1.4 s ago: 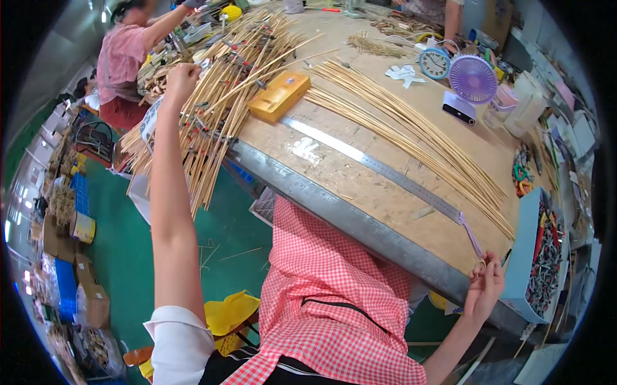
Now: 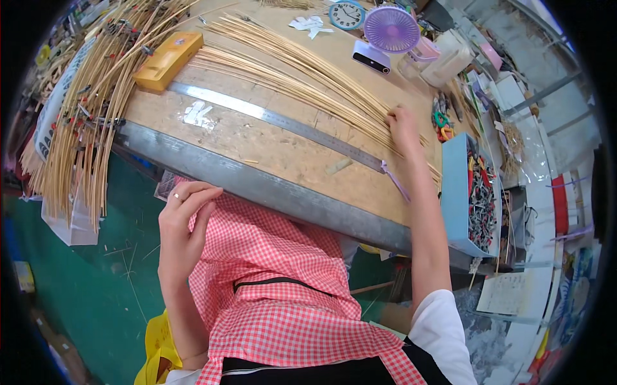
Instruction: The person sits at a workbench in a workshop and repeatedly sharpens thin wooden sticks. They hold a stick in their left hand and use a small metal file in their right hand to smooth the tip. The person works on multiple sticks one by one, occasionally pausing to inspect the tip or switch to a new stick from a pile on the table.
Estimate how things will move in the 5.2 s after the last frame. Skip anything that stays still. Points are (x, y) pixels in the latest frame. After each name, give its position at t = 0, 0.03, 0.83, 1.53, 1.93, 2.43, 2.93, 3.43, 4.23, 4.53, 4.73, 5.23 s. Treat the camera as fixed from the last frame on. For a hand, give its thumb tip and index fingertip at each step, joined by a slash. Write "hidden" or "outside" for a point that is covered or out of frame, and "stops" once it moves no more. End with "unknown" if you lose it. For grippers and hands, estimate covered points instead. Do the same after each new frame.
bunch of thin bamboo sticks: (323, 65) (322, 65) (359, 98) (206, 171) (191, 180) (180, 192) (190, 199) (198, 194) (189, 178) (187, 169) (218, 164) (463, 133)
left hand: (210, 204)/(215, 191) (212, 204)/(217, 191) (248, 209)/(255, 196) (218, 194)/(226, 186) (221, 197)/(228, 188) (214, 203)/(221, 196) (221, 211)/(225, 204) (236, 210)/(241, 203) (253, 213)/(259, 206) (254, 214)/(260, 208) (263, 206)/(269, 193) (350, 187)/(358, 173)
right hand: (388, 117)/(391, 117) (388, 117)/(392, 118) (397, 194)/(396, 197) (326, 243)/(322, 241) (321, 248)/(318, 243) (318, 243)/(317, 234) (387, 142)/(389, 142) (408, 194)/(407, 185) (312, 252)/(306, 236) (305, 253)/(302, 244) (302, 252)/(303, 243) (398, 159)/(393, 145)

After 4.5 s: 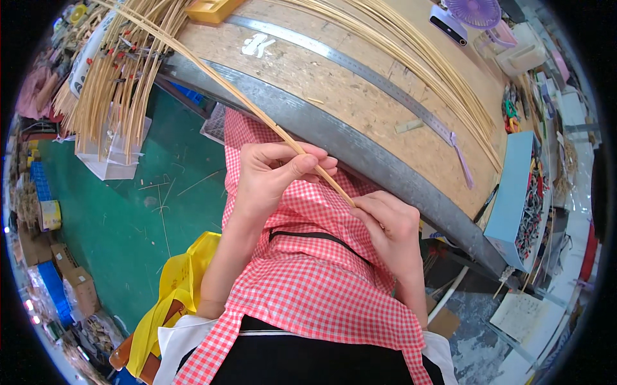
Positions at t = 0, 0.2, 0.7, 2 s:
bunch of thin bamboo sticks: (241, 97) (279, 95) (563, 123) (471, 72)
left hand: (313, 157)/(320, 152) (326, 149)/(334, 136) (434, 147)/(448, 132) (339, 141)/(346, 138)
right hand: (358, 212)/(358, 201) (357, 210)/(360, 201) (504, 126)/(500, 108) (540, 190)/(540, 189)

